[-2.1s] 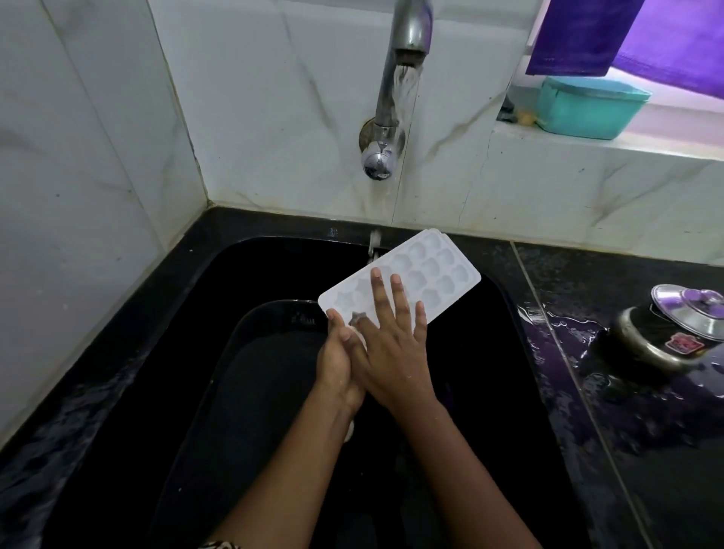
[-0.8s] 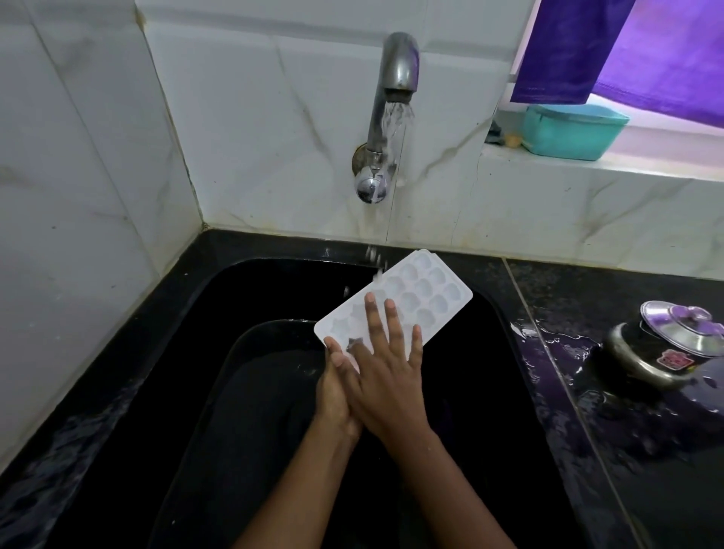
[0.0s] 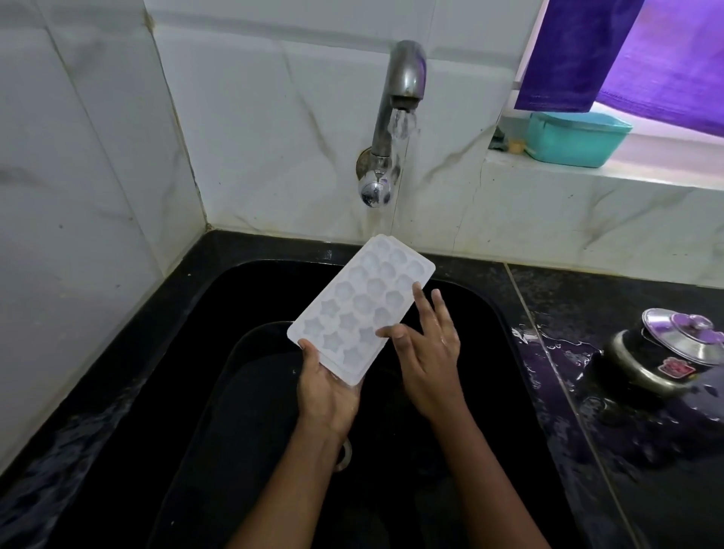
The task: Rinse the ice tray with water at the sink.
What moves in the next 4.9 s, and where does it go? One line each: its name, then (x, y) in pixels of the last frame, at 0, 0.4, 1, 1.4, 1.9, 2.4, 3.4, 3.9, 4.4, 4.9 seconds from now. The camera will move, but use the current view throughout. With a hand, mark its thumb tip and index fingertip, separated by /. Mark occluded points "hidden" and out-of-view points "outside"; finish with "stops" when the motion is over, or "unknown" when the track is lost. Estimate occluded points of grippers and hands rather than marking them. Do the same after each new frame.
white ice tray: (362, 308) (357, 306) (360, 302) (360, 305) (370, 307) (369, 297) (386, 288) (391, 312) (372, 340) (379, 328)
left hand: (305, 334)/(341, 319) (300, 339)/(343, 322) (302, 339)/(344, 322) (300, 340)/(341, 324) (308, 341)/(349, 327) (309, 334)/(350, 320) (310, 315)/(354, 309) (305, 332)/(348, 326) (278, 318)/(330, 324) (270, 335)/(304, 323)
right hand: (398, 322)/(373, 333) (341, 361)/(341, 357) (343, 361)/(343, 358) (343, 360)/(345, 360) (349, 356)/(356, 372) (346, 357)/(354, 365) (362, 369)/(360, 349) (360, 356)/(356, 355) (375, 307)/(394, 274) (304, 335)/(322, 298)

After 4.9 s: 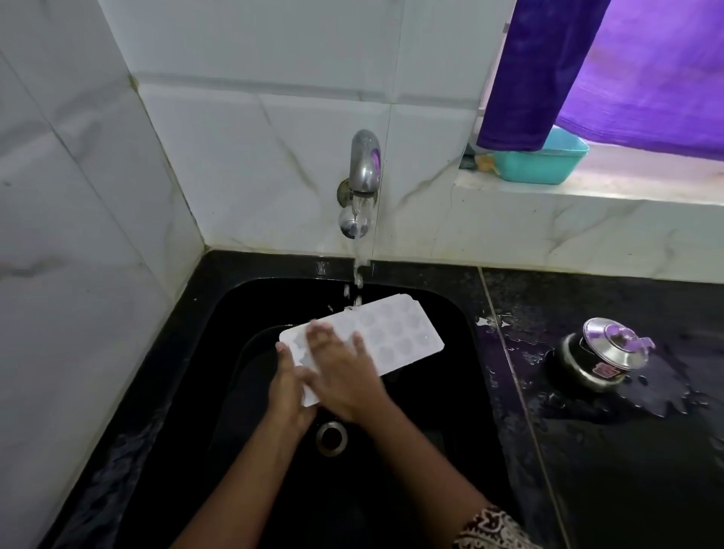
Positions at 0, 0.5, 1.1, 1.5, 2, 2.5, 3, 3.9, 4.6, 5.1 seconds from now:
white ice tray: (362, 344) (354, 344) (337, 372) (359, 363) (428, 329) (291, 316) (369, 314) (283, 328) (297, 341) (341, 354)
left hand: (270, 360)/(298, 342) (278, 353)/(303, 348) (259, 384)/(291, 390) (285, 375)/(303, 376) (353, 341)/(358, 324) (207, 319)/(209, 300) (286, 332)/(319, 341) (215, 353)/(206, 329) (228, 357)/(219, 332) (247, 338)/(267, 342)
right hand: (297, 362)/(312, 322) (282, 375)/(288, 333) (395, 338)/(386, 314) (426, 355)/(415, 337) (504, 340)/(520, 308) (363, 333)/(365, 312) (437, 295)/(433, 282) (345, 215)/(345, 234) (374, 315)/(359, 326) (419, 348)/(414, 321)

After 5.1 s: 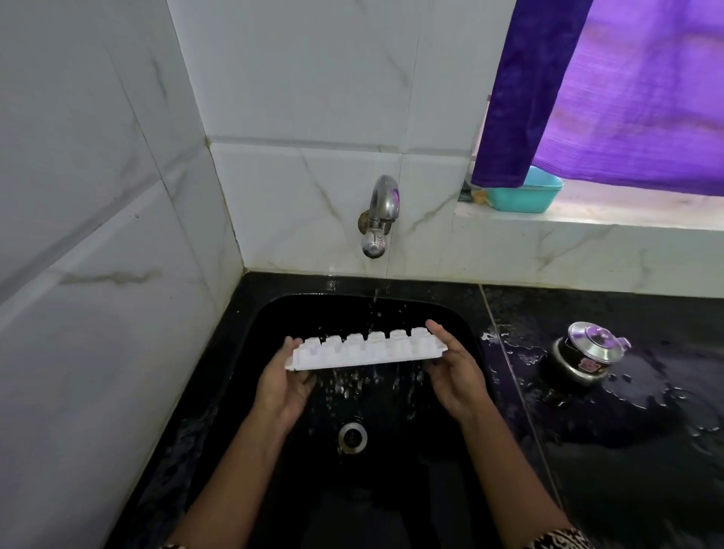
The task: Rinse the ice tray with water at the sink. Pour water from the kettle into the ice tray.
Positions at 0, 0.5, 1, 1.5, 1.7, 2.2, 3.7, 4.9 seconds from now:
white ice tray: (366, 350) (373, 318) (376, 347) (382, 378) (446, 371) (634, 448) stops
small steel kettle with lid: (587, 353) (587, 353) (587, 353) (587, 353) (587, 353) (587, 353) (588, 353) (610, 355)
left hand: (292, 336)/(306, 340) (295, 299)/(297, 285) (319, 337)/(287, 303) (332, 345)/(308, 335) (370, 349)/(365, 343) (638, 498)/(547, 404) (646, 487)/(556, 408) (651, 486)/(552, 408)
right hand: (430, 345)/(426, 322) (432, 300)/(464, 272) (442, 342)/(472, 306) (443, 366)/(470, 356) (545, 374)/(531, 357) (710, 469)/(718, 439) (612, 328)/(622, 347) (633, 334)/(663, 349)

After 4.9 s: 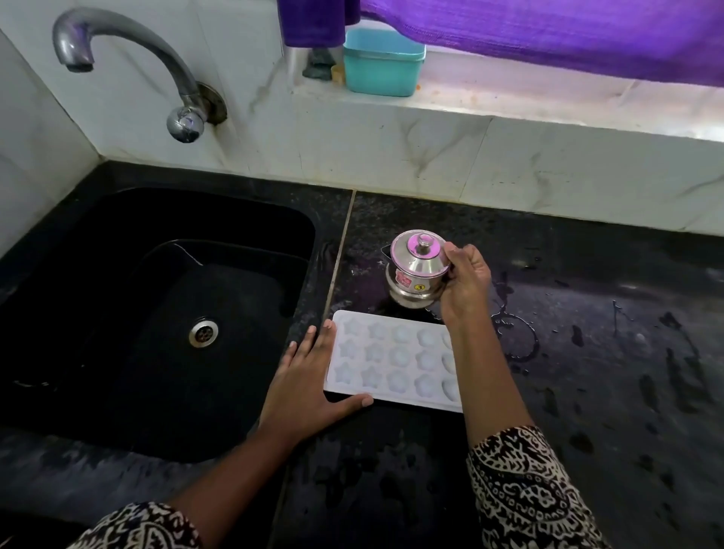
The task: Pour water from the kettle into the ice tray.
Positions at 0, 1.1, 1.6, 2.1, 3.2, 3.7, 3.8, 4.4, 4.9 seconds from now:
small steel kettle with lid: (416, 268) (407, 305) (402, 306) (401, 307) (394, 307) (396, 308) (398, 309) (403, 307) (423, 314)
right hand: (443, 246)/(459, 264) (424, 274)/(444, 289) (414, 274)/(435, 287) (409, 273)/(432, 286) (394, 271)/(412, 283) (400, 273)/(417, 285) (402, 273)/(418, 285) (405, 272)/(423, 285) (431, 276)/(450, 291)

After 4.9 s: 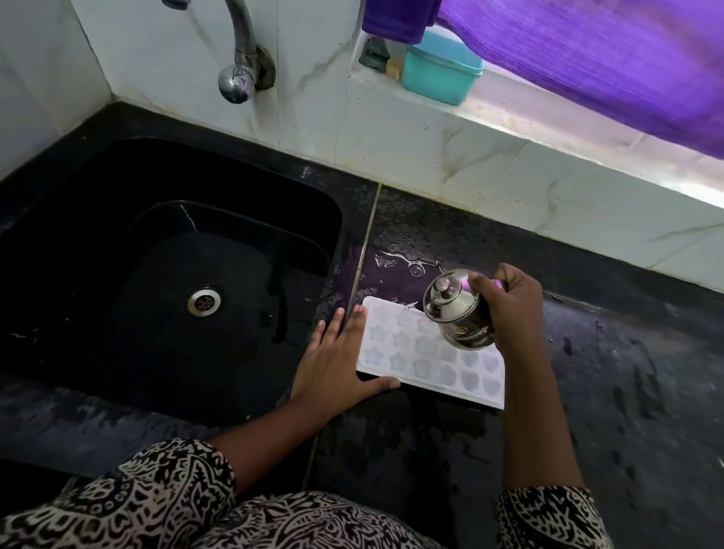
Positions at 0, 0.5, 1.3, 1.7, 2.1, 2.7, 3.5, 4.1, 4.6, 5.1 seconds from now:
small steel kettle with lid: (460, 309) (470, 316) (481, 313) (490, 321) (494, 322) (498, 322) (505, 322) (518, 317) (509, 320) (527, 326)
right hand: (474, 276)/(493, 291) (486, 284)/(507, 299) (510, 287)/(524, 302) (514, 292)/(534, 309) (519, 293)/(539, 310) (523, 292)/(540, 309) (531, 292)/(550, 310) (547, 290)/(565, 307) (529, 288)/(556, 307) (549, 296)/(573, 314)

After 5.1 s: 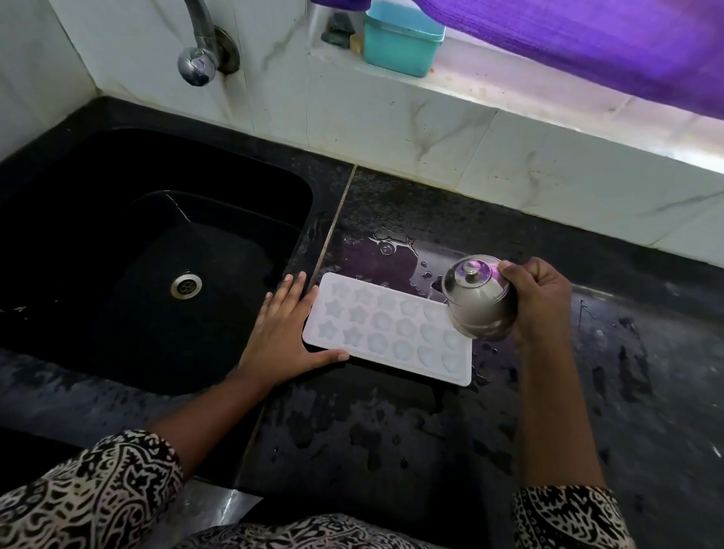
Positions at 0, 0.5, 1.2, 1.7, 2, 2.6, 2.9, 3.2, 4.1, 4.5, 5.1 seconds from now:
small steel kettle with lid: (478, 297) (474, 295) (479, 294) (483, 288) (481, 287) (478, 292) (481, 293) (497, 302) (505, 303) (506, 303) (513, 297)
right hand: (503, 265)/(523, 281) (497, 261)/(515, 278) (503, 259)/(518, 273) (504, 252)/(523, 269) (503, 253)/(521, 267) (501, 257)/(517, 272) (507, 260)/(525, 279) (523, 272)/(539, 287) (532, 267)/(549, 286) (532, 269)/(548, 286) (543, 266)/(560, 285)

